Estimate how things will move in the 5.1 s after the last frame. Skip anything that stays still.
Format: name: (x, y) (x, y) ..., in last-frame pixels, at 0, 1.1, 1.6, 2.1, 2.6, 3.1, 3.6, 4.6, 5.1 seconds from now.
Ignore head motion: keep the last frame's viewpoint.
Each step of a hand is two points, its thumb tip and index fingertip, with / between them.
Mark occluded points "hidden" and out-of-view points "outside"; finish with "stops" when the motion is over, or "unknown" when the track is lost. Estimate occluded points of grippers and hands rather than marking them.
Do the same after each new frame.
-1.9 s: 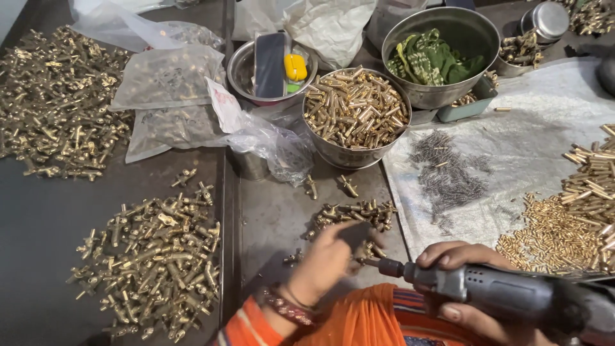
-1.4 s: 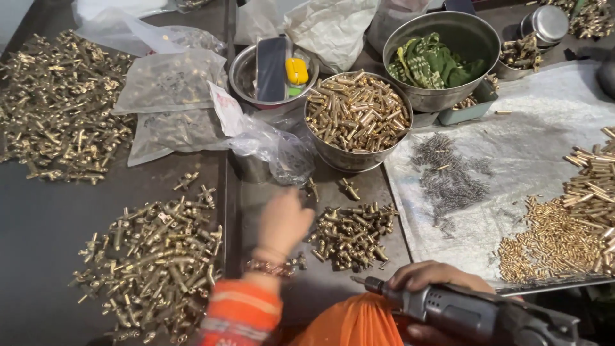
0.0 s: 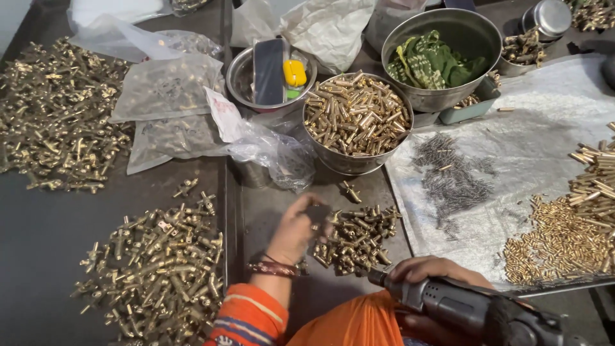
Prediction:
grey pneumatic screwdriver: (450, 304) (489, 302) (483, 325) (471, 331) (474, 334) (465, 324) (463, 324) (485, 295) (464, 299)
brass valve fitting: (320, 226) (356, 259) (355, 258) (356, 260) (359, 265) hidden hidden hidden hidden
brass valve fitting: (302, 266) (302, 266) (302, 266) (302, 266) (302, 266) (302, 266) (289, 256) (291, 225) (294, 212)
left hand: (318, 210)/(322, 205) (349, 219)/(375, 243) (353, 221)/(378, 240) (356, 229)/(379, 243) (357, 236)/(377, 250) (222, 245)/(220, 224) (303, 273)/(301, 257) (297, 236)/(291, 212) (309, 248)/(308, 237)
right hand: (408, 322)/(411, 280) (440, 316)/(448, 273) (430, 327)/(443, 287) (420, 335)/(434, 302) (422, 338)/(433, 304) (418, 331)/(427, 294) (423, 334)/(429, 294) (440, 306)/(447, 267) (422, 311)/(427, 274)

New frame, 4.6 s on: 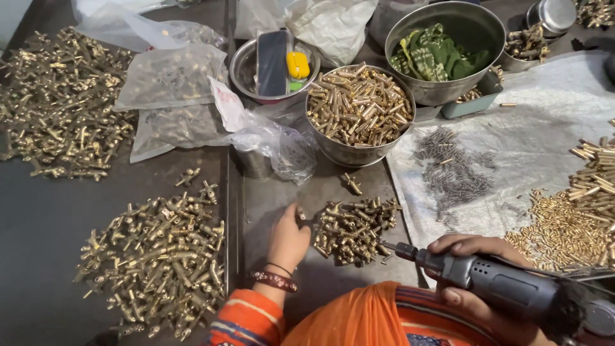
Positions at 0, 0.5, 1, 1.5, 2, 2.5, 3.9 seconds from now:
grey pneumatic screwdriver: (492, 281) (471, 285) (482, 276) (488, 282) (491, 266) (492, 266) (440, 297)
brass valve fitting: (300, 212) (306, 198) stops
brass valve fitting: hidden (317, 229) (330, 237) (358, 243) (358, 246) (354, 254) hidden
left hand: (303, 226)/(298, 202) (315, 239)/(314, 228) (329, 212)/(339, 209) (356, 217)/(371, 241) (348, 218)/(373, 230) (345, 228)/(370, 234) (303, 212)/(296, 191)
right hand: (447, 292)/(454, 254) (428, 297)/(435, 261) (436, 294)/(443, 248) (443, 301)/(445, 256) (463, 287)/(453, 240) (466, 283)/(452, 238) (406, 317)/(405, 275)

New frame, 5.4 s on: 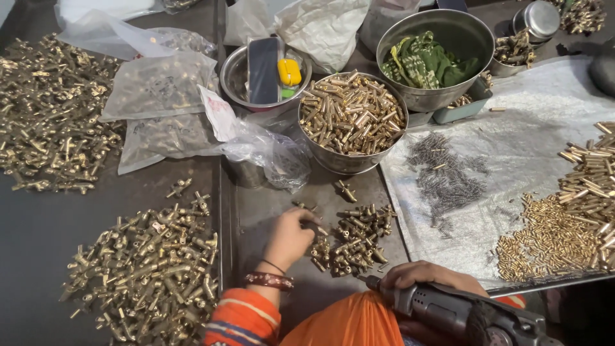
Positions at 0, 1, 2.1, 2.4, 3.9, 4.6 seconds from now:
grey pneumatic screwdriver: (434, 307) (430, 308) (428, 310) (427, 313) (479, 304) (482, 310)
left hand: (309, 232)/(317, 222) (307, 239)/(310, 227) (312, 246)/(315, 226) (307, 228)/(313, 219) (348, 225)/(365, 243) (341, 221)/(369, 245)
right hand: (402, 325)/(399, 286) (399, 326)/(397, 287) (399, 324)/(396, 288) (398, 326)/(395, 287) (433, 318)/(438, 271) (438, 322)/(442, 274)

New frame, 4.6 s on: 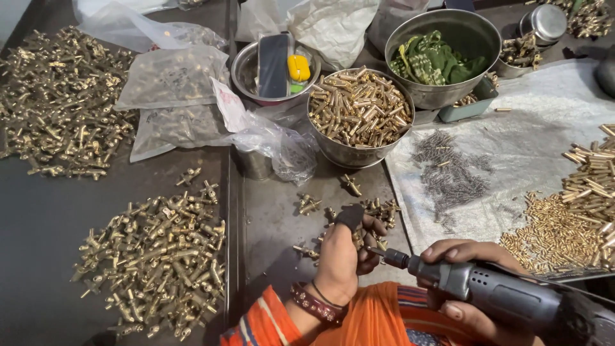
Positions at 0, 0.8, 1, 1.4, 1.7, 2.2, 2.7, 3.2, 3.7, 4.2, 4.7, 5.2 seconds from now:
grey pneumatic screwdriver: (490, 286) (477, 297) (482, 274) (480, 267) (458, 258) (461, 231) stops
brass valve fitting: (363, 240) (359, 245) (358, 247) (364, 249) hidden hidden hidden (358, 242) (348, 233) (340, 234) (363, 221) (376, 223)
left hand: (352, 209)/(378, 232) (351, 214)/(375, 231) (353, 223)/(374, 231) (361, 235)/(377, 237) (398, 231)/(409, 243) (424, 246)/(423, 222) (407, 240)/(411, 215) (356, 222)/(375, 225) (348, 216)/(365, 219) (339, 217)/(356, 218) (363, 201)/(381, 205) (373, 197)/(385, 198)
right hand: (445, 304)/(450, 258) (447, 307)/(453, 259) (451, 291)/(455, 245) (467, 264)/(461, 267) (487, 267)/(465, 266) (440, 220)/(414, 244) (439, 211)/(406, 233) (546, 84)/(509, 101) (557, 205)/(557, 202) (509, 230)/(518, 231) (509, 227)/(515, 224) (402, 226)/(397, 211)

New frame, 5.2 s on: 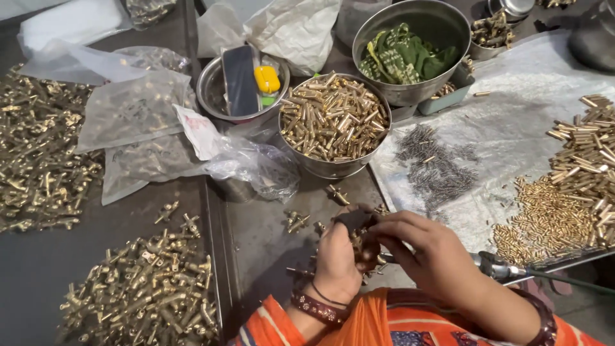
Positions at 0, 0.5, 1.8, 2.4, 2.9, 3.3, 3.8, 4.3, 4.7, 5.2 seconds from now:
grey pneumatic screwdriver: (475, 262) (475, 262) (459, 263) (453, 265) (465, 283) (510, 267) (504, 266) (516, 307) (510, 311) (497, 284)
brass valve fitting: (359, 240) (364, 251) (398, 266) (411, 271) (423, 276) (433, 280) (420, 290) (367, 267) (360, 264) (356, 271)
left hand: (353, 213)/(365, 212) (359, 224)/(374, 219) (395, 245)/(414, 251) (401, 267)/(405, 251) (419, 290)/(417, 281) (460, 307)/(444, 280) (458, 316)/(435, 290) (365, 237)/(385, 259) (349, 227)/(381, 251) (345, 240)/(370, 246)
right hand: (385, 244)/(378, 230) (376, 258)/(376, 246) (562, 339)/(556, 321) unknown

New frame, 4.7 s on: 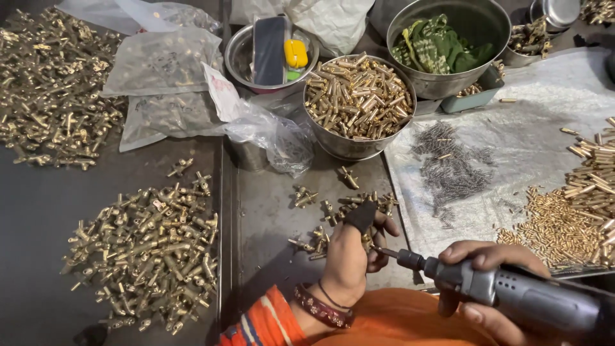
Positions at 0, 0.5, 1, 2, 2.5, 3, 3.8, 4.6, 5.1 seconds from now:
grey pneumatic screwdriver: (516, 293) (509, 267) (505, 278) (456, 297) (484, 274) (483, 287) (461, 321) (461, 304) (472, 284)
brass valve fitting: (307, 199) (307, 199) (307, 199) (303, 197) (342, 237) (352, 244) (350, 249) hidden hidden
left hand: (363, 205)/(391, 232) (358, 216)/(381, 225) (356, 231)/(378, 224) (314, 212)/(315, 208) (338, 213)/(349, 220) (347, 209)/(367, 235) (348, 220)/(370, 235) (310, 185)/(301, 175) (339, 178)/(346, 174)
right hand: (461, 303)/(477, 261) (479, 280)/(474, 236) (464, 293)/(466, 248) (416, 315)/(419, 278) (434, 293)/(443, 253) (436, 300)/(444, 261) (429, 322)/(423, 297) (426, 310)/(431, 275) (429, 290)/(443, 253)

